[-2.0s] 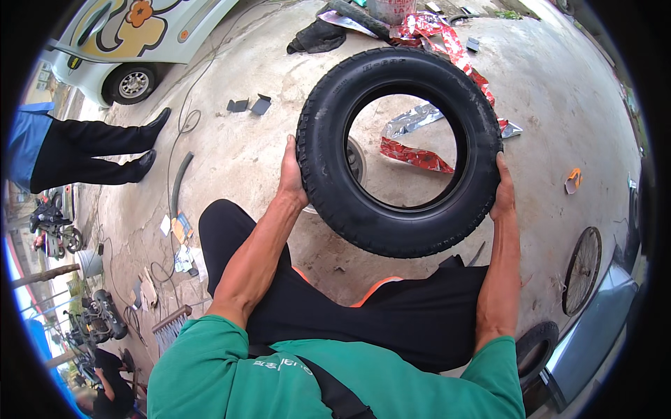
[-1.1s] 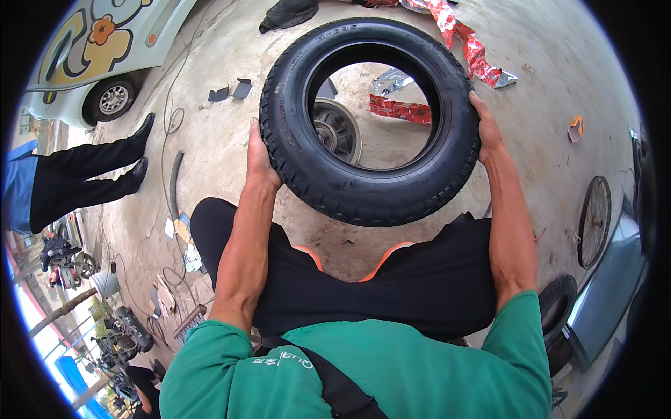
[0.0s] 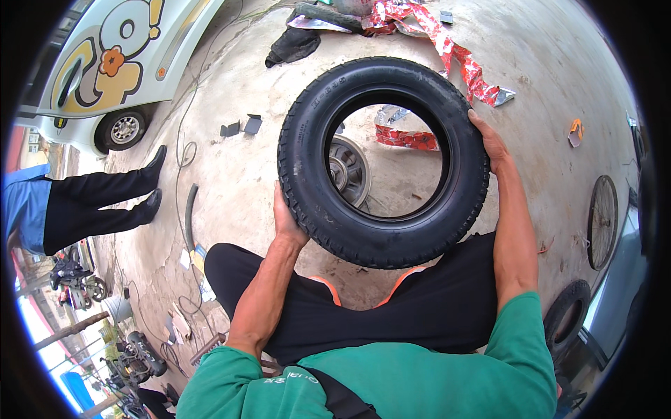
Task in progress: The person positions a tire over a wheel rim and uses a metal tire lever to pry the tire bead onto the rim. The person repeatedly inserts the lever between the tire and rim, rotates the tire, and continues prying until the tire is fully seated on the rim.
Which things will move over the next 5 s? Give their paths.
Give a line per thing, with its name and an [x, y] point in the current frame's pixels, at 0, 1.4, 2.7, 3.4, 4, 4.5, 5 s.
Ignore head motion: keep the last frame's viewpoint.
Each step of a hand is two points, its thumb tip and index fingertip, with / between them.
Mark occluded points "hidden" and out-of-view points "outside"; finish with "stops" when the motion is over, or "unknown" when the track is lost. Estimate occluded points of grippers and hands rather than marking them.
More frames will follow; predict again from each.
black rubber tire: [384, 162] [372, 163] [361, 169] [359, 163] stops
left hand: [279, 178]/[308, 169] [281, 182]/[307, 171] [268, 184]/[294, 174] [264, 180]/[292, 169] stops
right hand: [469, 111]/[456, 122] [462, 107]/[450, 115] [443, 105]/[433, 118] [446, 105]/[433, 117] [449, 104]/[437, 112] stops

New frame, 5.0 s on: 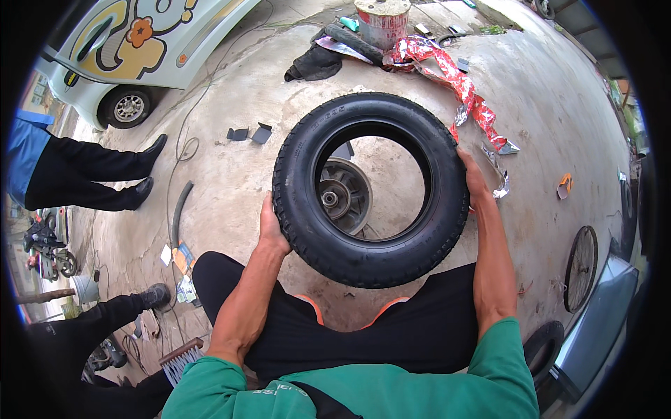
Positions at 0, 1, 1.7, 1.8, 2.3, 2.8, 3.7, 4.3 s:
black rubber tire: [371, 190] [374, 194] [373, 186] [372, 188] [373, 196] [370, 168] [363, 207] [360, 200]
left hand: [274, 190]/[300, 185] [275, 192]/[300, 187] [271, 187]/[300, 182] [271, 189]/[299, 183] [276, 192]/[303, 188] [262, 183]/[292, 173] [254, 172]/[279, 167] [255, 172]/[279, 168]
right hand: [459, 146]/[443, 152] [461, 144]/[442, 153] [455, 147]/[443, 155] [453, 146]/[439, 155] [450, 151]/[439, 162] [486, 143]/[464, 139] [457, 159]/[441, 155] [462, 157]/[445, 145]

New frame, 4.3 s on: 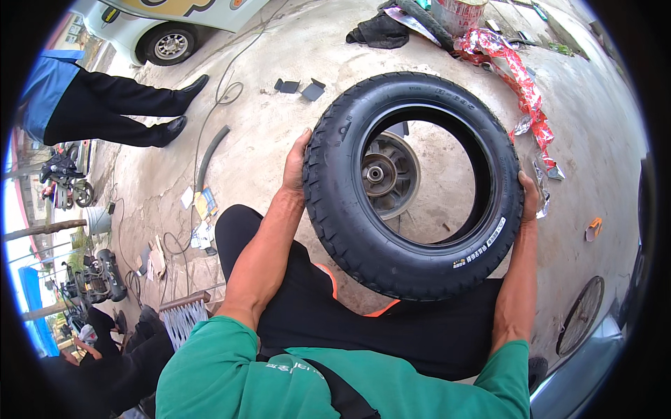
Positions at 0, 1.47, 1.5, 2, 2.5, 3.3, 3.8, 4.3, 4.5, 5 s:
black rubber tire: [414, 185] [422, 180] [422, 179] [410, 188] [392, 186] [383, 180] stops
left hand: [308, 130]/[335, 131] [311, 151]/[322, 149] [314, 155]/[323, 152] [322, 167]/[329, 163] [321, 173]/[328, 172] [303, 154]/[309, 162] [309, 161]/[311, 168] [309, 164]/[312, 169] [308, 163]/[313, 168] [301, 163]/[316, 167]
right hand: [522, 171]/[506, 153] [520, 173]/[509, 137] [521, 173]/[510, 137] [500, 164]/[484, 167] [468, 161]/[457, 161] [466, 185]/[458, 195] [468, 192]/[463, 199] stops

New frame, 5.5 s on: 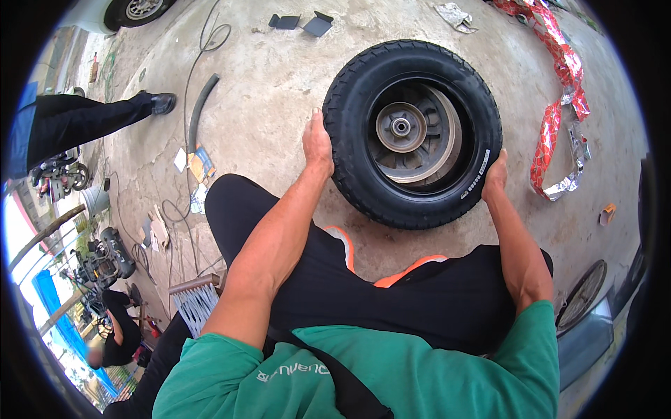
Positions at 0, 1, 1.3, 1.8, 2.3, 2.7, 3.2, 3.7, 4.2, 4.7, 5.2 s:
right hand: [503, 149]/[491, 157] [501, 146]/[482, 147] [501, 141]/[480, 141] [503, 141]/[479, 138] [502, 141]/[478, 140] [503, 143]/[479, 142] [505, 142]/[481, 139] [505, 141]/[481, 139] [506, 142]/[481, 137] [507, 140]/[483, 137] [513, 134]/[490, 132]

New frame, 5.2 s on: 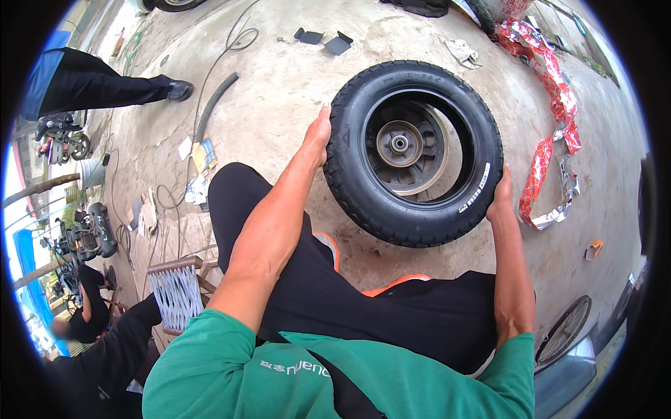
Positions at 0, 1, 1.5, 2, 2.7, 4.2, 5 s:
black rubber tire: [413, 153] [415, 143] [416, 145] [418, 141] [425, 133] [445, 154] [436, 157]
left hand: [325, 107]/[344, 116] [320, 77]/[347, 89] [321, 79]/[347, 91] [318, 78]/[348, 88] [311, 76]/[344, 85] [337, 84]/[362, 88] [331, 82]/[360, 86]
right hand: [506, 163]/[485, 161] [511, 158]/[489, 154] [510, 159]/[489, 156] [512, 159]/[490, 152] [522, 156]/[498, 146] [553, 164]/[535, 152] [550, 161]/[533, 149]

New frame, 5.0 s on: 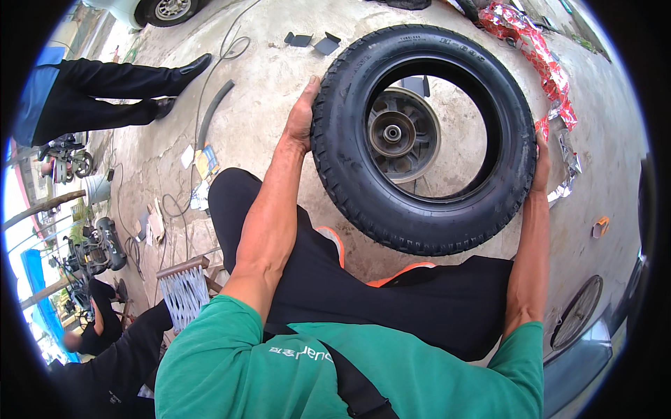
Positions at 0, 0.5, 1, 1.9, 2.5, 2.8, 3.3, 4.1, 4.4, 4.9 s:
black rubber tire: [424, 139] [422, 143] [455, 152] [486, 143] [487, 141] [485, 139] [483, 139] [488, 136] stops
left hand: [315, 79]/[344, 80] [314, 80]/[342, 87] [353, 122]/[362, 124] [413, 166]/[414, 174] [417, 169]/[411, 177] [417, 169]/[410, 176] [416, 167]/[411, 176] [405, 163]/[408, 178] stops
right hand: [540, 133]/[522, 124] [534, 134]/[514, 128] [564, 137]/[545, 121] [572, 149]/[556, 135] [580, 153]/[560, 130] [577, 147]/[559, 129] [576, 147]/[559, 131] [572, 130]/[558, 119] [572, 124]/[559, 114] [573, 123]/[560, 111]

